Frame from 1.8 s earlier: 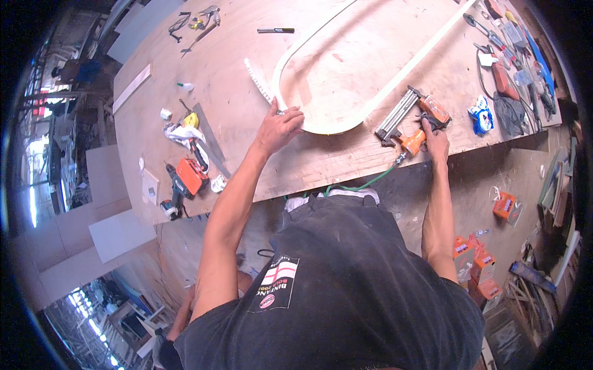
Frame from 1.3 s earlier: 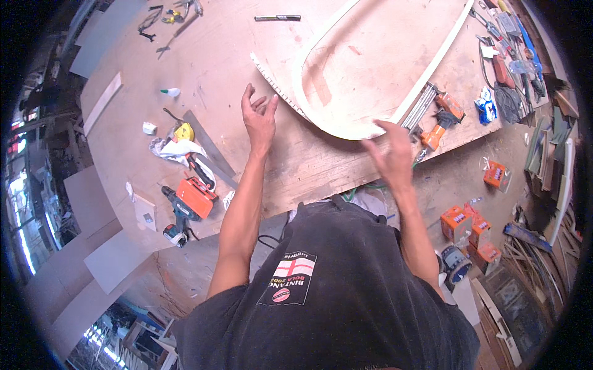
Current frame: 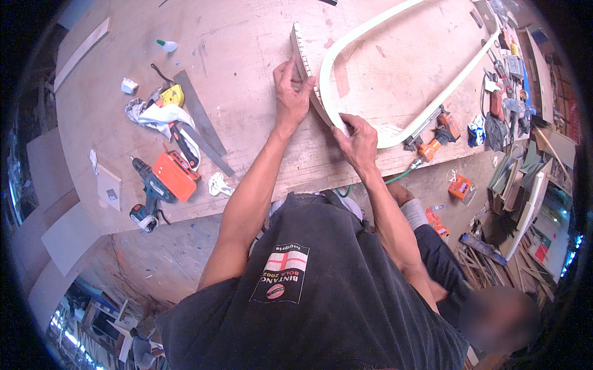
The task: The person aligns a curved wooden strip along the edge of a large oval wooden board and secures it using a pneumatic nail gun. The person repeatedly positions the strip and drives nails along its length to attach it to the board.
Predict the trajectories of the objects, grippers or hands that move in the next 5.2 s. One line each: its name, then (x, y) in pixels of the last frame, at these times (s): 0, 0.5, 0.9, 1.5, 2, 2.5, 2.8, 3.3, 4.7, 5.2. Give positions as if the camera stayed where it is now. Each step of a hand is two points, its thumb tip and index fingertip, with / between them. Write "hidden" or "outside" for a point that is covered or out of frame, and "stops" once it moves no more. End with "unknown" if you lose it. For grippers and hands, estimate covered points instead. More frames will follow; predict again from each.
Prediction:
orange pneumatic nail gun: (435, 131) (435, 131) (435, 131) (425, 124) (433, 173) (393, 187) (366, 168) (359, 158) (378, 182) (358, 159)
large oval wooden frame: (410, 65) (410, 72) (409, 64) (389, 61) (397, 73) (387, 77) (387, 83) (383, 83) (382, 84) (387, 85)
curved kerf-cut wooden strip: (322, 105) (327, 103) (318, 101) (299, 94) (314, 102) (318, 105) (320, 107) (320, 109) (318, 100) (319, 101)
left hand: (318, 77)/(296, 55) (324, 110)/(327, 109) (312, 113)/(322, 104) (301, 113)/(305, 101) (326, 124)/(320, 106) (333, 131)/(348, 124) (337, 134)/(348, 127) (336, 133)/(347, 129) (327, 123)/(336, 110) (324, 116)/(331, 108)
right hand: (335, 130)/(341, 116) (333, 129)/(338, 116) (324, 132)/(334, 113) (419, 128)/(427, 133) (428, 177)/(433, 175) (374, 202)/(387, 191) (355, 178)/(369, 176) (350, 171)/(364, 170) (366, 192)/(384, 192) (346, 169)/(365, 166)

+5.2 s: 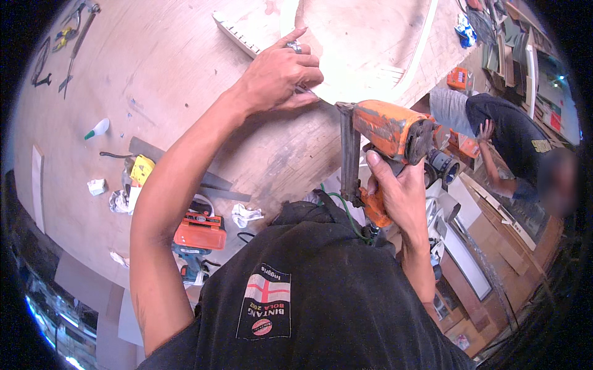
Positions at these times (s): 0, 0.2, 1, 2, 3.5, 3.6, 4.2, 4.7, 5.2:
orange pneumatic nail gun: (382, 146) (381, 144) (384, 143) (383, 143) (382, 139) (385, 141) (379, 136) (375, 136) (452, 143)
large oval wooden frame: (366, 28) (362, 25) (365, 28) (368, 20) (364, 18) (368, 17) (365, 16) (365, 17) (377, 13)
curved kerf-cut wooden strip: (296, 81) (295, 81) (296, 83) (297, 76) (296, 78) (298, 77) (299, 80) (297, 80) (309, 88)
left hand: (310, 95)/(315, 83) (309, 94)/(316, 82) (329, 105)/(318, 80) (293, 75)/(299, 66) (300, 70)/(296, 71) (302, 70)/(298, 70) (299, 73)/(292, 71) (299, 78)/(290, 73) (311, 89)/(321, 85)
right hand: (370, 156)/(385, 136) (366, 149)/(383, 132) (366, 150)/(383, 135) (369, 151)/(383, 136) (362, 153)/(380, 132) (365, 152)/(380, 134) (353, 148)/(369, 127) (353, 147)/(365, 130) (462, 141)/(459, 134)

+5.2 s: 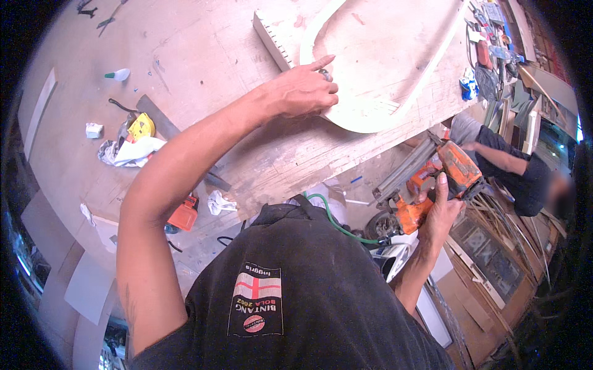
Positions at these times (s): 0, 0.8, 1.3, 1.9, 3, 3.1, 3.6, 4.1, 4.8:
orange pneumatic nail gun: (434, 179) (427, 93) (414, 83) (423, 104) (423, 104) (423, 104) (423, 104) (423, 104) (433, 87)
large oval wooden frame: (389, 48) (404, 25) (411, 23) (406, 28) (389, 30) (388, 31) (383, 30) (385, 32) (392, 30)
curved kerf-cut wooden strip: (313, 100) (301, 111) (306, 112) (309, 94) (317, 101) stops
left hand: (314, 101)/(324, 100) (319, 129)/(298, 94) (324, 94)/(268, 85) (326, 92)/(297, 79) (330, 97)/(304, 88) (331, 96)/(305, 89) (334, 105)/(309, 97) (303, 54)/(283, 41) (306, 59)/(288, 41)
right hand: (442, 173)/(441, 169) (438, 81)/(431, 78) (428, 79)/(424, 85) (332, 50)/(299, 21) (322, 46)/(298, 48) (322, 46)/(297, 48) (318, 46)/(294, 47) (316, 42)/(295, 44) (442, 85)/(442, 89)

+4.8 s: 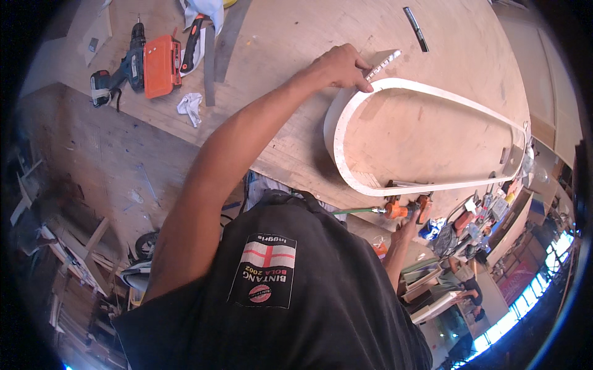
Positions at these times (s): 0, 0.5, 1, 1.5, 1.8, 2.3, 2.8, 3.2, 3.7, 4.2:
orange pneumatic nail gun: (410, 203) (402, 213) (460, 205) (372, 127) (372, 129) (378, 132) (373, 137) (372, 138) (371, 143) (373, 146)
left hand: (366, 92)/(370, 71) (361, 85)/(362, 64) (374, 95)/(372, 72) stops
right hand: (417, 208)/(413, 212) (405, 220)/(406, 216) (465, 219)/(463, 212) (389, 151)/(411, 129) (385, 151)/(402, 131) (389, 155)/(400, 137) (381, 161)/(394, 142) (381, 163)/(397, 142) (379, 168)/(388, 154) (380, 174)/(391, 155)

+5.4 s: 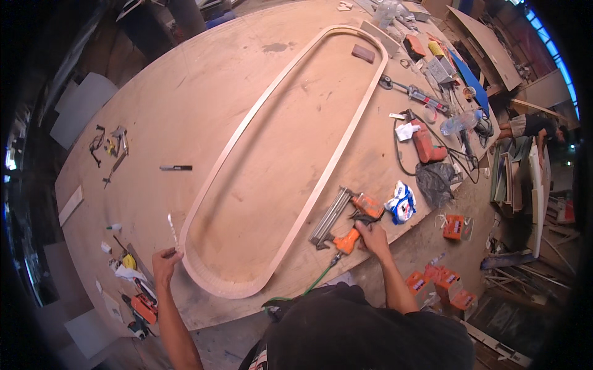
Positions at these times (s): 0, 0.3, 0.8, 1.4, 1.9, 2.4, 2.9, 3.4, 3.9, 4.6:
large oval wooden frame: (285, 162) (291, 145) (299, 134) (312, 88) (312, 86) (312, 91) (314, 93) (312, 95) (266, 165) (241, 211)
curved kerf-cut wooden strip: (188, 271) (187, 277) (183, 287) (181, 293) (180, 290) (181, 295) (181, 294) (184, 299) (202, 281) (203, 266)
wooden block with round hole: (382, 39) (382, 39) (382, 39) (381, 44) (382, 45) (382, 48) (384, 49) (381, 47) (368, 44) (368, 44)
left hand: (182, 256)/(174, 250) (179, 263)/(171, 258) (179, 281)/(171, 274) (174, 287)/(168, 279) (146, 267)/(162, 275) (175, 289)/(168, 280) (175, 286)/(169, 278) (175, 289)/(169, 281) (190, 260)/(178, 251) (182, 226)/(178, 215)
right hand: (356, 225)/(362, 232) (390, 141)/(398, 140) (379, 47)/(380, 35) (384, 35)/(383, 27) (381, 34)/(383, 28) (379, 33)/(381, 25) (383, 36)/(384, 29) (376, 35)/(385, 28) (409, 68)/(410, 62) (235, 258)/(242, 236)

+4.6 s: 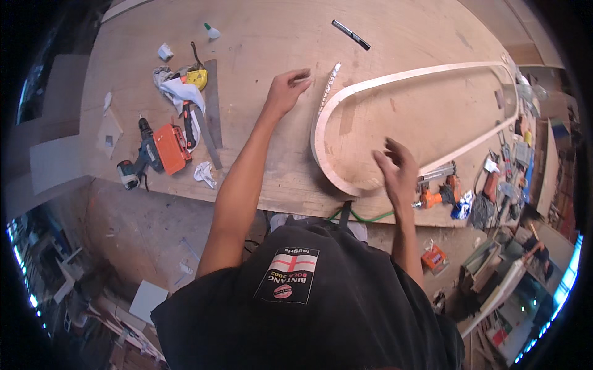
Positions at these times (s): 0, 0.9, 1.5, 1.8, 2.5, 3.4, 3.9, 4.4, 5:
left hand: (311, 83)/(308, 72) (347, 87)/(350, 71) (353, 90)/(358, 75) (351, 93)/(347, 81) (347, 114)/(342, 93) (343, 104)/(345, 89) (344, 104)/(347, 95) (344, 103)/(347, 96) (337, 106)/(339, 98)
right hand: (376, 153)/(389, 139) (325, 127)/(340, 121) (327, 127)/(343, 123) (325, 127)/(341, 123) (320, 131)/(344, 121) (317, 131)/(333, 119) (317, 131)/(330, 122) (316, 131)/(329, 121) (449, 197)/(446, 202)

